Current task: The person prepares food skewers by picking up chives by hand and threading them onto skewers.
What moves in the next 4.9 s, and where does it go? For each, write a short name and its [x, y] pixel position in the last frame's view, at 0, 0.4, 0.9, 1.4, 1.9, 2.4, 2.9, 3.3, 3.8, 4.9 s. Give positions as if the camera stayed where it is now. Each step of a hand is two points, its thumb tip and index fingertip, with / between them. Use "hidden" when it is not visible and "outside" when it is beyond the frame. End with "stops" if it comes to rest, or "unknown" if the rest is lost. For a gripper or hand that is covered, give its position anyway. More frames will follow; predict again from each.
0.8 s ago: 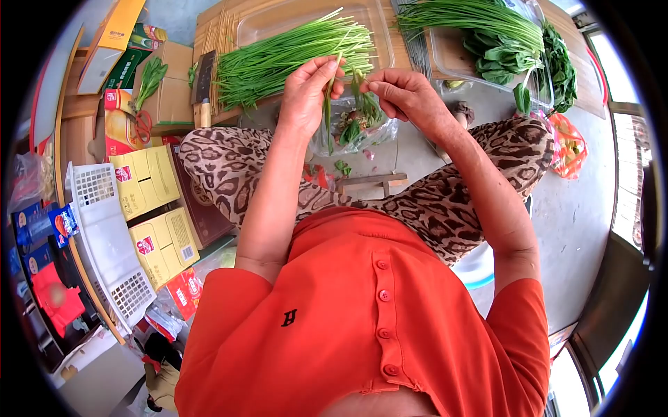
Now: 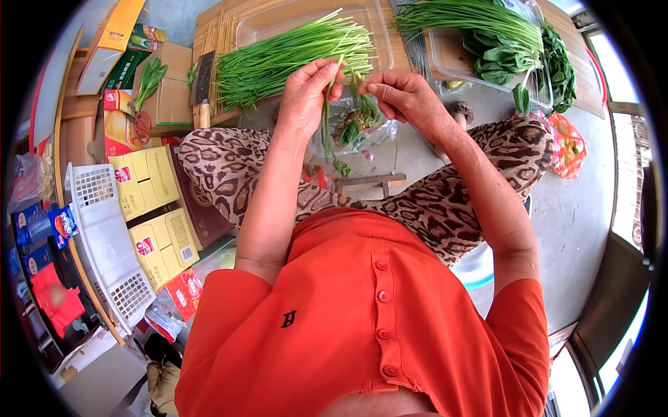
skewer threaded with chives: hidden [362, 97] [357, 97] [346, 91] [295, 117] [345, 118] [390, 98] [390, 93] [362, 88] [369, 90]
chive stalk: [327, 104] [320, 107] [316, 112] hidden hidden hidden hidden hidden hidden hidden
small bunch of chives: hidden hidden hidden hidden hidden hidden hidden [316, 41] [211, 45] [322, 98]
left hand: [333, 66]/[342, 64] [333, 66]/[343, 65] [336, 68]/[345, 68] [335, 74]/[346, 67] [304, 73]/[318, 68] [321, 78]/[327, 71] [348, 47]/[343, 31] [340, 35]/[336, 31] outside [325, 51]/[328, 49]

